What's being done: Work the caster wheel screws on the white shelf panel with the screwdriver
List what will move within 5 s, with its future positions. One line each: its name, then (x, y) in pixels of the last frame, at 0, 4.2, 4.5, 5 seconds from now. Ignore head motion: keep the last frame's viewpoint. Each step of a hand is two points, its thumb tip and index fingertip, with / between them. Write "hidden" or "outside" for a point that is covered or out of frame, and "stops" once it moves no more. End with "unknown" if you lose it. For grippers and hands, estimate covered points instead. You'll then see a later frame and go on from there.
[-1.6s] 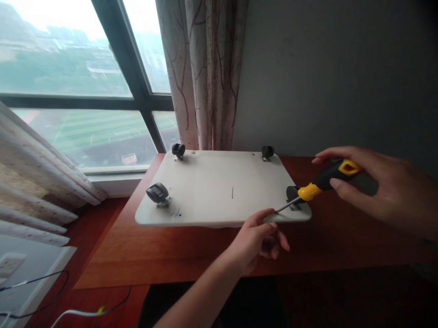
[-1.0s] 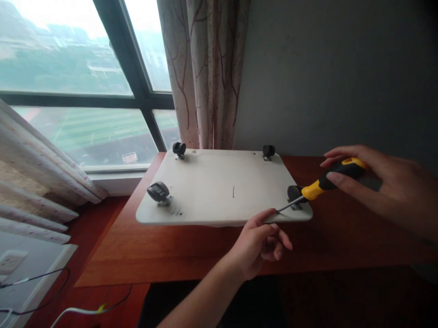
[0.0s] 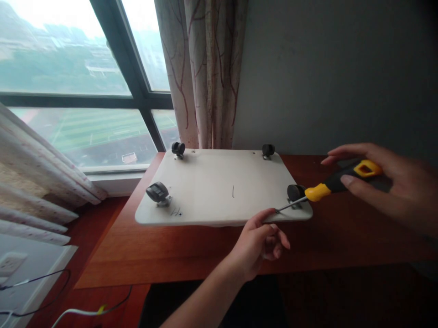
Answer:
yellow and black screwdriver: (331, 185) hidden hidden (281, 130)
long dark screw: (276, 212) hidden (218, 240) (218, 240)
left hand: (279, 229)/(276, 211) (218, 248)/(215, 249) (203, 246)/(206, 237) (195, 237)/(199, 218)

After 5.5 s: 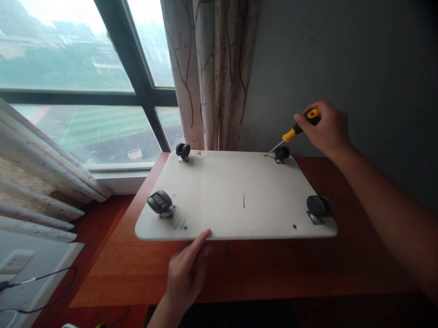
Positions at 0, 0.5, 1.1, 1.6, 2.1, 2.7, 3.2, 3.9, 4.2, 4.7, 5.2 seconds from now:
yellow and black screwdriver: (296, 130) (289, 130) (276, 136) (284, 126) (283, 125) (288, 125) stops
right hand: (296, 118)/(304, 116) (287, 118)/(296, 116) (269, 130)/(274, 126) (279, 107)/(293, 111) (282, 116)/(280, 104) (284, 111)/(295, 117) (286, 111)/(296, 115) (286, 116)/(283, 100) (287, 112)/(291, 110) (287, 116)/(284, 107) (288, 117)/(285, 103)

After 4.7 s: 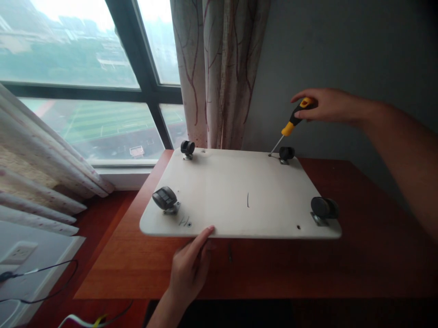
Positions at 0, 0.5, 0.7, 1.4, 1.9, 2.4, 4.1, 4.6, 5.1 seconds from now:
yellow and black screwdriver: (292, 123) (293, 123) (295, 125) (292, 125) (294, 124) (291, 125) (305, 112) (319, 169) (342, 265)
long dark screw: (270, 154) (270, 154) (270, 154) (270, 154) (270, 154) (271, 153) (271, 147) (270, 175) hidden
left hand: (206, 248)/(211, 229) (206, 247)/(211, 229) (205, 248)/(211, 229) (206, 247)/(211, 229) (209, 249)/(216, 232) (267, 175)/(266, 169) (274, 146)/(271, 146) (267, 178)/(270, 179) (235, 265)/(240, 268)
right hand: (294, 115)/(291, 107) (294, 117)/(292, 103) (291, 109)/(301, 111) (295, 115)/(293, 104) (293, 114)/(295, 105) (294, 118)/(291, 105) (314, 106)/(304, 93) unknown

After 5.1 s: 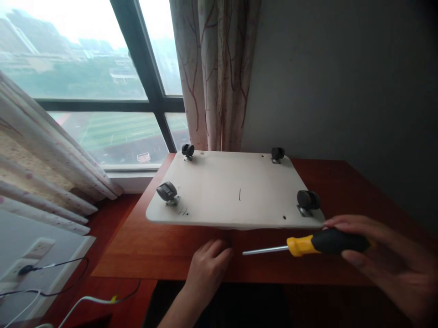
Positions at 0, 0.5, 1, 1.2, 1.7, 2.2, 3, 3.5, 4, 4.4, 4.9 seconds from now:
yellow and black screwdriver: (313, 243) (299, 253) (225, 249) (160, 225) (144, 192) (145, 191) (164, 181) (170, 177) stops
left hand: (227, 252)/(233, 255) (228, 251)/(232, 248) (227, 260)/(229, 226) (162, 227)/(155, 199) (146, 192)/(123, 168) (152, 191)/(128, 167) (168, 176)/(158, 151) (160, 161)/(161, 147) (152, 154)/(158, 148) (138, 157)/(162, 146) (148, 163)/(159, 151)
right hand: (339, 246)/(337, 227) (321, 255)/(316, 235) (262, 249)/(255, 226) (287, 240)/(279, 234) (286, 242)/(279, 246) (287, 242)/(281, 245) (309, 235)/(302, 239) (323, 222)/(320, 211) stops

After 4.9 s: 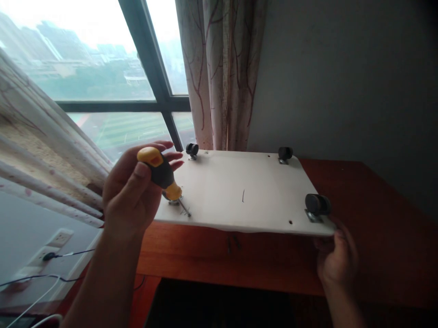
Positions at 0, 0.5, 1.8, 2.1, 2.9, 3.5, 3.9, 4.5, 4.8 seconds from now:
left hand: (144, 164)/(157, 152) (150, 162)/(153, 151) (142, 166)/(153, 156) (124, 155)/(158, 145) (140, 160)/(160, 143) (127, 156)/(160, 149) (127, 155)/(160, 145) (130, 154)/(155, 149) (147, 162)/(150, 149)
right hand: (336, 230)/(329, 220) (335, 230)/(330, 219) (336, 231)/(330, 220) (335, 230)/(329, 219) (335, 230)/(330, 220) (335, 230)/(329, 220) (336, 231)/(330, 220) (336, 230)/(329, 219) (350, 242)/(347, 228)

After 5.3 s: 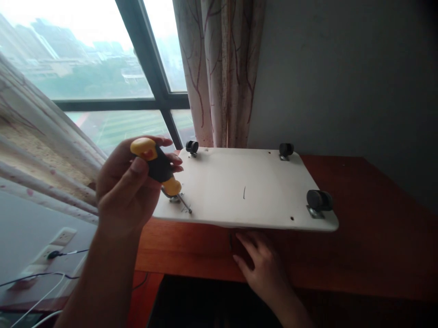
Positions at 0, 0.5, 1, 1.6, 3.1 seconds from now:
yellow and black screwdriver: (165, 177) (163, 178) (159, 180) (153, 178) (141, 181)
long dark screw: (190, 211) (185, 213) (181, 214) (182, 213) (230, 249)
left hand: (140, 161)/(157, 144) (149, 161)/(159, 144) (159, 167)/(147, 146) (146, 161)/(148, 143) (119, 160)/(126, 150)
right hand: (240, 253)/(236, 233) (233, 253)/(221, 250) (230, 249)/(221, 241) (186, 215)/(189, 213) (239, 252)/(231, 252)

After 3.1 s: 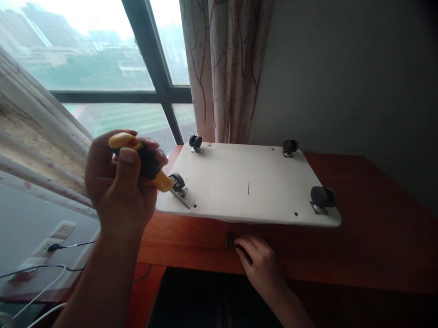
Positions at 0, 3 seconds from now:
yellow and black screwdriver: (153, 172) (206, 112)
long dark screw: (235, 243) (235, 230)
left hand: (133, 149)/(138, 140) (211, 98)/(207, 89)

